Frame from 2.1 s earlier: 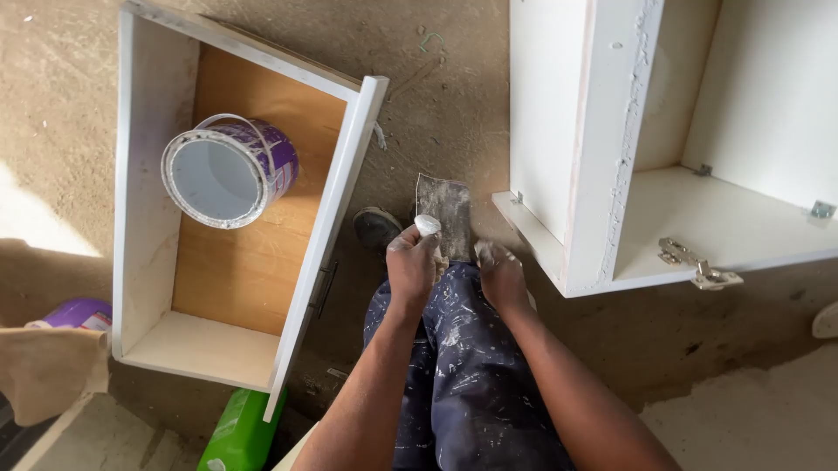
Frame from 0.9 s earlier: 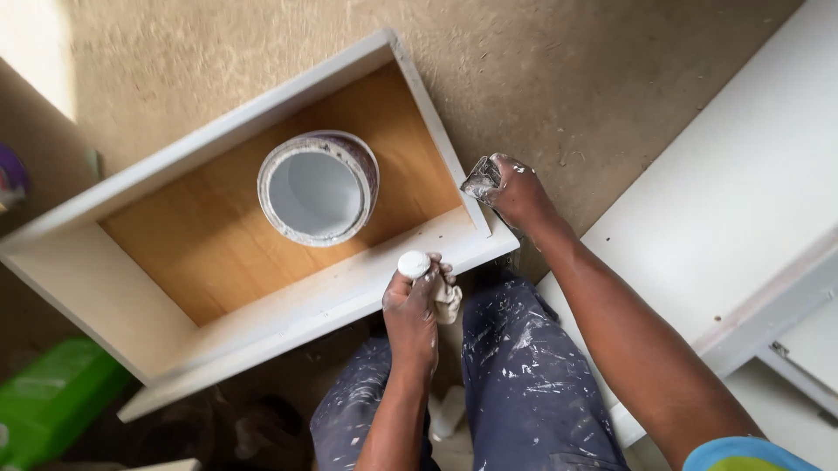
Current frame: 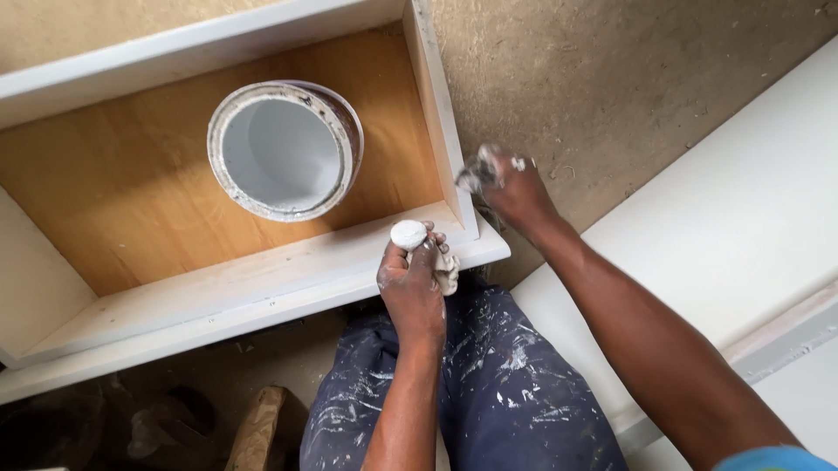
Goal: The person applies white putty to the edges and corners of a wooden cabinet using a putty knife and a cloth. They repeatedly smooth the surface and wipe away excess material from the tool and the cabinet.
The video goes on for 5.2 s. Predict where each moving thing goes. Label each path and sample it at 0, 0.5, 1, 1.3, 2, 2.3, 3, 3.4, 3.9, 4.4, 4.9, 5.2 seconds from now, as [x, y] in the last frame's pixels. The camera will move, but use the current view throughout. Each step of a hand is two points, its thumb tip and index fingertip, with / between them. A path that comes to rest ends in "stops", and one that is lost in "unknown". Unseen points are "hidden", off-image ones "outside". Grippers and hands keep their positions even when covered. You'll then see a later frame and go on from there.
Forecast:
folded grey sandpaper: [477, 174] [485, 179] [469, 153] [472, 145] [478, 170] [477, 144] [473, 171] [459, 102] [461, 100] [459, 108] [453, 83] [475, 182]
white-capped tube bunched with a cloth: [419, 246] [413, 242] [418, 244] [420, 243] [419, 233] [415, 239] [443, 243] [450, 246] [437, 245] [428, 250] [426, 252] [422, 249]
left hand: [425, 243]/[428, 229] [418, 241]/[421, 226] [423, 242]/[427, 227] [425, 241]/[430, 228] [424, 229]/[428, 216] [422, 233]/[423, 220] [453, 240]/[457, 222] [457, 245]/[467, 229] [441, 243]/[446, 227] [433, 247]/[438, 231] [431, 247]/[440, 233] [426, 245]/[430, 229]
right hand: [478, 190]/[483, 157] [479, 193]/[489, 163] [470, 164]/[479, 127] [471, 147]/[495, 118] [479, 177]/[501, 150] [477, 151]/[496, 126] [481, 183]/[499, 144] [457, 105]/[495, 77] [449, 110]/[478, 85] [443, 111]/[473, 86] [465, 100]/[490, 51] [462, 194]/[470, 157]

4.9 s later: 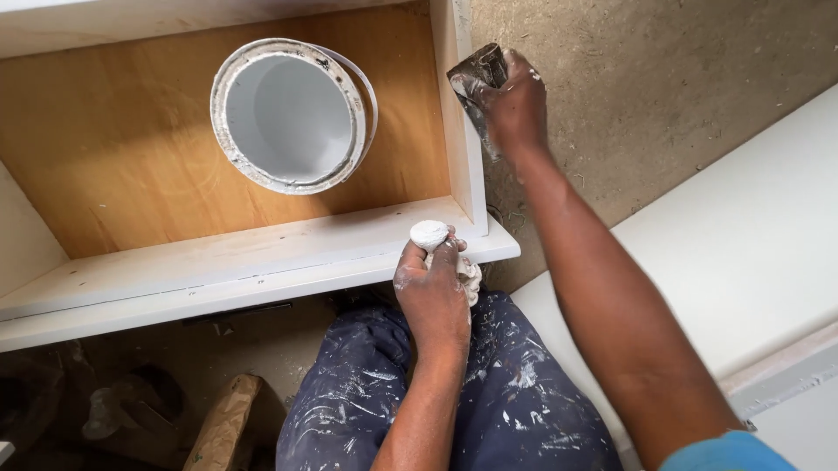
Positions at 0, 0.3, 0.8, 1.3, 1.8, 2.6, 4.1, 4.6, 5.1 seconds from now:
folded grey sandpaper: [477, 81] [489, 184] [485, 171] [481, 145] [502, 75] [500, 1] outside outside outside
white-capped tube bunched with a cloth: [440, 249] [437, 244] [436, 240] [429, 227] [427, 223] [430, 214] [425, 204] stops
left hand: [446, 244]/[456, 230] [443, 241]/[446, 225] [443, 236]/[447, 221] [437, 221]/[446, 210] [434, 219]/[444, 206] [436, 210]/[447, 197] [432, 199]/[443, 191] stops
right hand: [487, 100]/[517, 54] [476, 194]/[485, 158] [487, 175]/[509, 154] [485, 154]/[510, 131] [500, 79]/[495, 61] outside outside outside outside

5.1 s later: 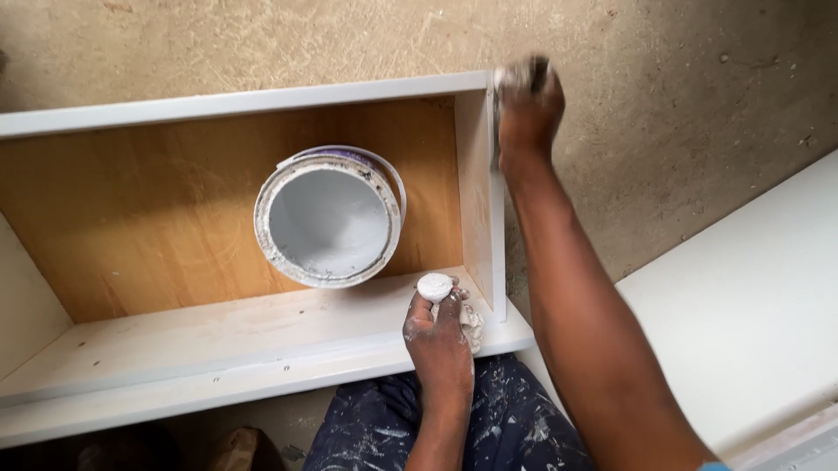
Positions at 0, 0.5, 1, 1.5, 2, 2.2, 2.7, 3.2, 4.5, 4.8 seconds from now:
folded grey sandpaper: [517, 84] [523, 81] [523, 184] [507, 139] [510, 176] [519, 123] [512, 182] [516, 198] [522, 71] [523, 73]
white-capped tube bunched with a cloth: [445, 300] [430, 308] [435, 290] [455, 279] [465, 280] [464, 286] [460, 283] [457, 284] [468, 282] [467, 285]
left hand: [453, 297]/[458, 283] [441, 304]/[443, 288] [444, 285]/[453, 277] [460, 275]/[467, 265] [474, 277]/[476, 265] [474, 283]/[474, 273] [470, 282]/[466, 264] [469, 285]/[466, 269] [479, 279]/[479, 267] [478, 280]/[478, 272]
right hand: [513, 79]/[513, 66] [524, 81]/[519, 73] [522, 186]/[537, 169] [505, 134]/[508, 124] [507, 174]/[529, 155] [521, 128]/[522, 106] [511, 186]/[538, 163] [514, 206]/[535, 181] [519, 75]/[553, 59] [519, 77]/[545, 59]

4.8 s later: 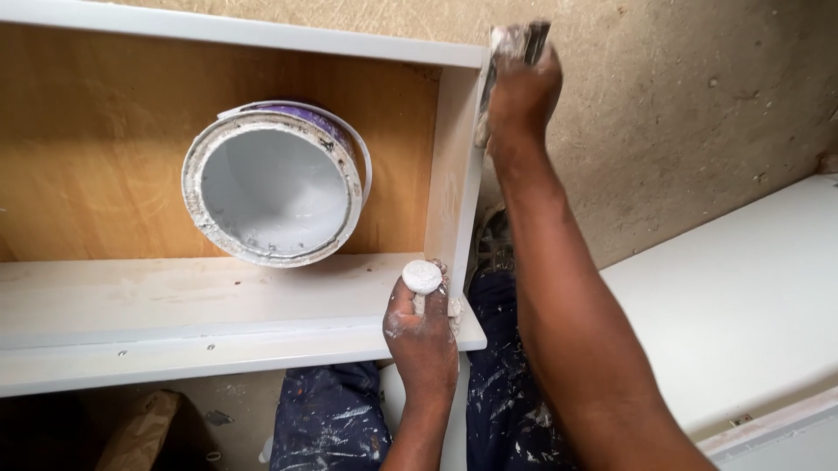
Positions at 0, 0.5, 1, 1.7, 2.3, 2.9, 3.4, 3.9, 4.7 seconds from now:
folded grey sandpaper: [512, 54] [509, 77] [517, 50] [508, 129] [461, 285] [462, 258] [460, 275] [454, 246] [465, 261]
white-capped tube bunched with a cloth: [428, 287] [424, 280] [424, 284] [407, 292] [387, 291] [396, 294] [405, 297] [406, 300] [387, 306]
left hand: [442, 284]/[440, 272] [435, 283]/[434, 265] [436, 285]/[437, 272] [420, 294]/[418, 278] [397, 288]/[399, 274] [406, 292]/[406, 275] [411, 291]/[412, 271] [413, 291]/[411, 267] [388, 296]/[386, 268]
right hand: [508, 58]/[537, 42] [506, 94]/[551, 60] [509, 64]/[559, 39] [499, 134]/[502, 113] [467, 285]/[471, 264] [461, 276]/[472, 244] [471, 294]/[479, 277] [451, 250]/[466, 239] [465, 248]/[453, 251]

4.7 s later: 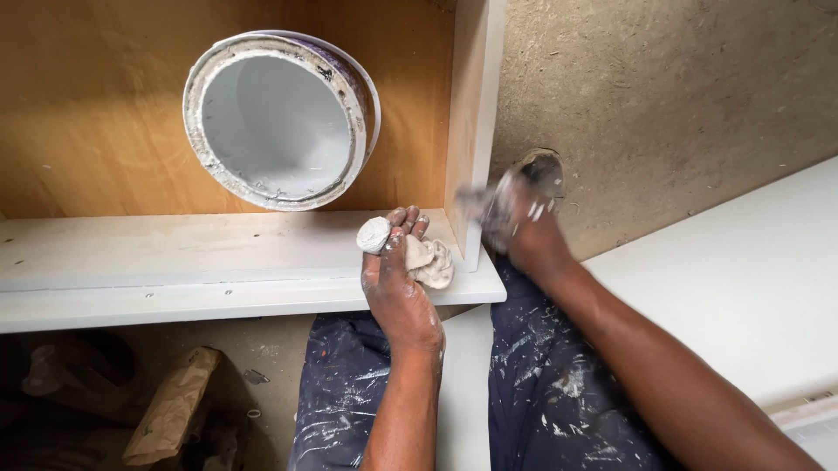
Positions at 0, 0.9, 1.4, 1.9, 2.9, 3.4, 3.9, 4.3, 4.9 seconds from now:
folded grey sandpaper: [487, 209] [495, 139] [489, 172] [521, 51] [533, 8] outside [524, 158] [420, 206] [430, 197]
white-capped tube bunched with a cloth: [395, 247] [395, 243] [393, 235] [396, 230] [396, 225] [398, 225] [428, 215] [380, 236] [397, 255]
left hand: [394, 233]/[396, 209] [396, 233]/[399, 209] [393, 222]/[399, 203] [404, 217]/[406, 199] [402, 212]/[408, 191] [403, 214]/[407, 194] [449, 216]/[454, 191] [395, 223]/[392, 207] [419, 240]/[415, 223]
right hand: [486, 191]/[475, 200] [484, 143]/[528, 106] [491, 185]/[519, 159] [528, 42]/[541, 23] [534, 2]/outside outside [518, 183]/[539, 126] [422, 205]/[420, 192] [435, 194]/[434, 191]

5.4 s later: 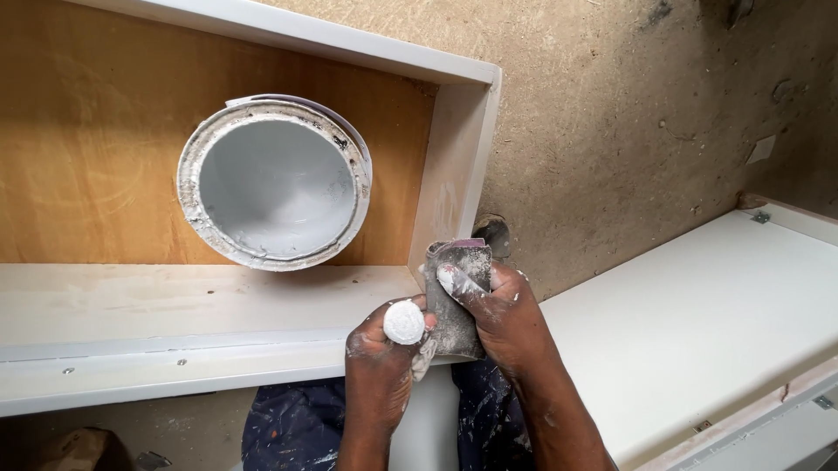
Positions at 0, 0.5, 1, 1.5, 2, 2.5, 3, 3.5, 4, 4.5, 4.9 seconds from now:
folded grey sandpaper: [457, 294] [469, 280] [497, 271] [486, 220] [478, 226] [480, 217] [480, 184] [475, 233] [480, 197] [505, 97] [506, 83]
white-capped tube bunched with a cloth: [410, 332] [424, 316] [450, 316] [424, 298] [411, 300] [406, 307] [406, 316] [405, 314] [406, 315] [408, 307] [411, 303]
left hand: [431, 327]/[428, 305] [453, 306]/[442, 299] [470, 309]/[463, 297] [443, 289]/[436, 278] [430, 291]/[424, 276] [426, 296]/[421, 284] [426, 302]/[415, 291] [425, 301]/[417, 289] [425, 300]/[417, 288] [428, 300]/[423, 284] [434, 291]/[425, 283]
right hand: [446, 280]/[440, 283] [454, 265]/[454, 272] [491, 255]/[488, 245] [475, 205]/[479, 216] [475, 237]/[479, 228] [471, 224]/[483, 205] [475, 172]/[484, 178] [469, 245]/[478, 231] [479, 189]/[489, 184] [507, 91]/[504, 88] [506, 81]/[504, 78]

